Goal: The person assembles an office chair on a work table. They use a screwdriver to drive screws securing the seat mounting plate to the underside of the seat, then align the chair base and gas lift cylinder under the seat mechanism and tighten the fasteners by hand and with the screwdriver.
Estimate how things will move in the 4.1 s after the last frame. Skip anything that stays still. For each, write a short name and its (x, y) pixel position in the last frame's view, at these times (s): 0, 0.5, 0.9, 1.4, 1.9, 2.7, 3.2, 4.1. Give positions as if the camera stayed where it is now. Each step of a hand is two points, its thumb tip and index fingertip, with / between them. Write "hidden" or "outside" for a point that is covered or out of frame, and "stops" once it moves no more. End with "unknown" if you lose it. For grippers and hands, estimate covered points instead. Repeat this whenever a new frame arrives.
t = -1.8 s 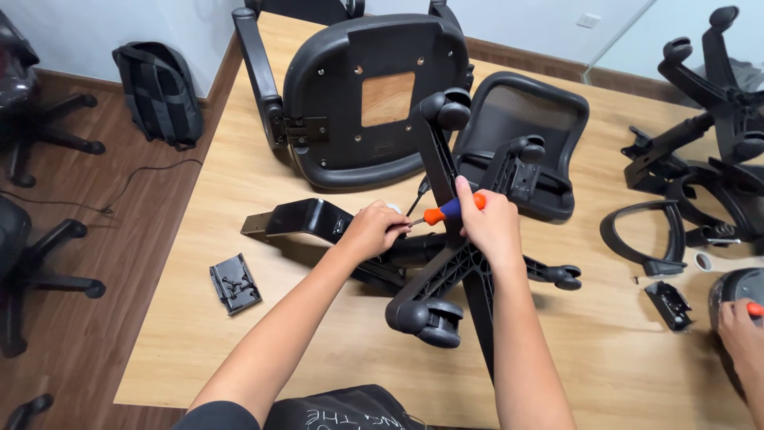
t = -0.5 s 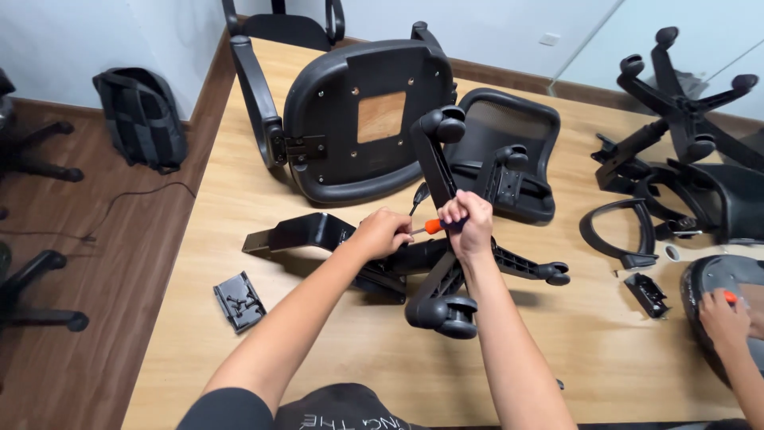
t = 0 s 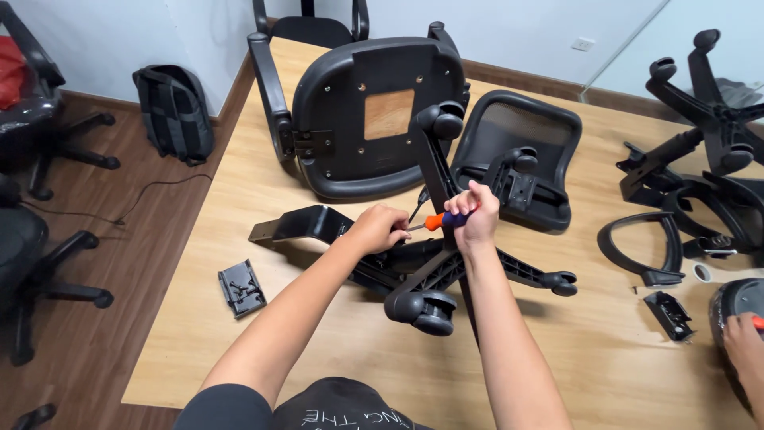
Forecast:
orange and blue screwdriver: (444, 220) (446, 219) (450, 223) (453, 222) (456, 226) (447, 203) (443, 213) (447, 210)
left hand: (408, 236)/(401, 231) (409, 237)/(402, 231) (441, 240)/(442, 221) (463, 235)/(450, 229) (451, 252)/(454, 247) (451, 222)/(454, 211) (454, 223)/(446, 215) (450, 233)/(454, 223)
right hand: (478, 180)/(475, 206) (474, 180)/(469, 192) (469, 186)/(471, 207) (475, 182)/(466, 201) (459, 200)/(468, 225) (462, 163)/(439, 169) (447, 181)/(451, 203) (428, 190)/(436, 206)

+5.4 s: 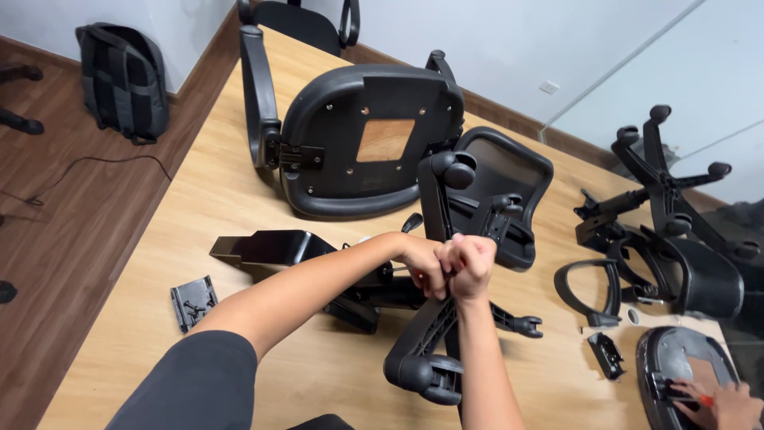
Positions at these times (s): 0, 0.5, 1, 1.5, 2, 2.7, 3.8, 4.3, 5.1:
left hand: (439, 293)/(436, 288) (456, 267)/(449, 259) (451, 275)/(440, 268) (456, 275)/(447, 273) (442, 283)/(440, 273) (447, 287)/(440, 281) (451, 280)/(444, 273) (447, 287)/(442, 281) (455, 282)/(441, 275)
right hand: (463, 234)/(464, 263) (478, 225)/(477, 253) (471, 230)/(473, 256) (489, 229)/(482, 249) (470, 238)/(469, 260) (470, 235)/(468, 260) (476, 228)/(469, 251) (468, 237)/(466, 260) (480, 237)/(472, 256)

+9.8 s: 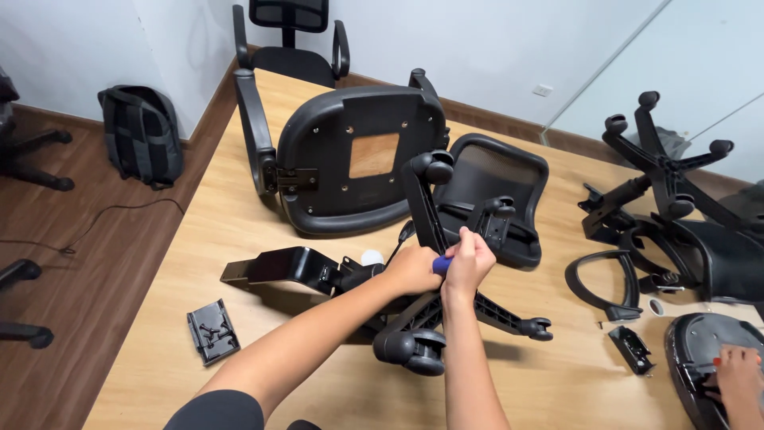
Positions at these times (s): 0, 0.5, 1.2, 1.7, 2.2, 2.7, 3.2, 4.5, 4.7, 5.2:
left hand: (438, 277)/(431, 274) (436, 276)/(434, 272) (439, 279)/(442, 260) (434, 276)/(439, 260) (428, 278)/(434, 261) (429, 276)/(429, 257) (428, 275)/(427, 256) (434, 280)/(428, 260) (431, 278)/(436, 258) (428, 278)/(435, 255)
right hand: (465, 227)/(458, 247) (455, 227)/(449, 244) (448, 256)/(454, 250) (445, 266)/(450, 244) (435, 271)/(444, 251) (433, 265)/(443, 259) (439, 255)/(448, 256) (441, 264)/(451, 257) (447, 275)/(446, 252) (444, 264)/(447, 245)

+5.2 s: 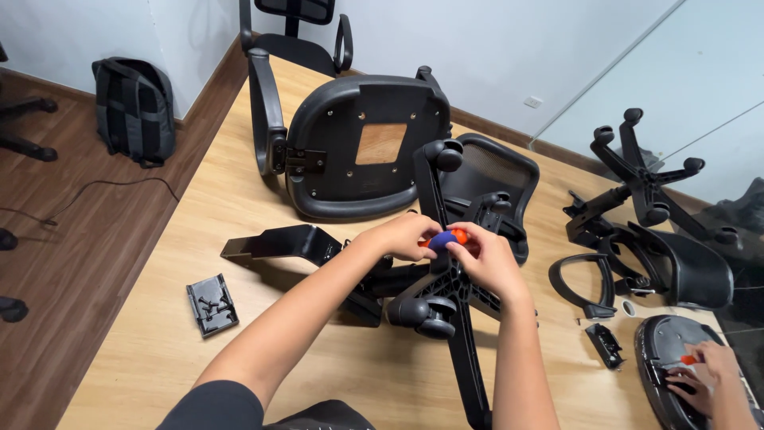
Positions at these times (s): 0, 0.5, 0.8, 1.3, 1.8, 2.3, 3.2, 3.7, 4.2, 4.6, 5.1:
orange and blue screwdriver: (437, 241) (445, 251) (445, 251) (442, 249) (444, 244) (444, 247) (441, 245) (440, 250) (452, 252) (469, 240) (434, 237)
small metal screw: hidden hidden hidden hidden hidden hidden hidden hidden hidden (403, 222) (344, 213)
left hand: (430, 260)/(437, 239) (439, 266)/(439, 246) (435, 264)/(445, 249) (434, 264)/(442, 249) (436, 265)/(437, 243) (436, 269)/(436, 248) (425, 270)/(430, 246) (385, 260)/(396, 257) (398, 260)/(397, 254) (400, 226)/(401, 222) (333, 211)/(346, 206)
right hand: (449, 246)/(452, 229) (452, 247)/(459, 241) (453, 258)/(454, 236) (451, 260)/(451, 239) (449, 243)/(453, 239) (453, 234)/(458, 232) (449, 248)/(454, 234) (449, 257)/(450, 246) (467, 267)/(461, 243) (484, 249)/(484, 233) (464, 242)/(452, 233)

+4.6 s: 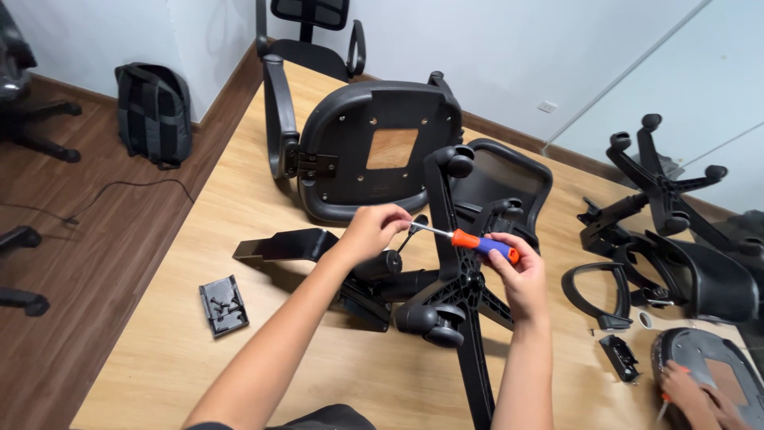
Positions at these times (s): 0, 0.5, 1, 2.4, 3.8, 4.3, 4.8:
orange and blue screwdriver: (475, 242) (440, 239) (357, 226) (296, 238) (439, 253) (408, 238) (374, 244)
small metal screw: (409, 223) (350, 213) hidden hidden hidden hidden hidden
left hand: (406, 227)/(407, 223) (340, 210)/(353, 206) (247, 241)/(256, 236) (260, 235)/(270, 240) (388, 284)/(389, 254) (341, 272)/(337, 246) (319, 244)/(323, 239)
right hand: (490, 252)/(490, 236) (470, 245)/(458, 235) (377, 226)/(370, 209) (308, 242)/(303, 222) (456, 248)/(459, 239) (430, 235)/(434, 224) (395, 252)/(393, 236)

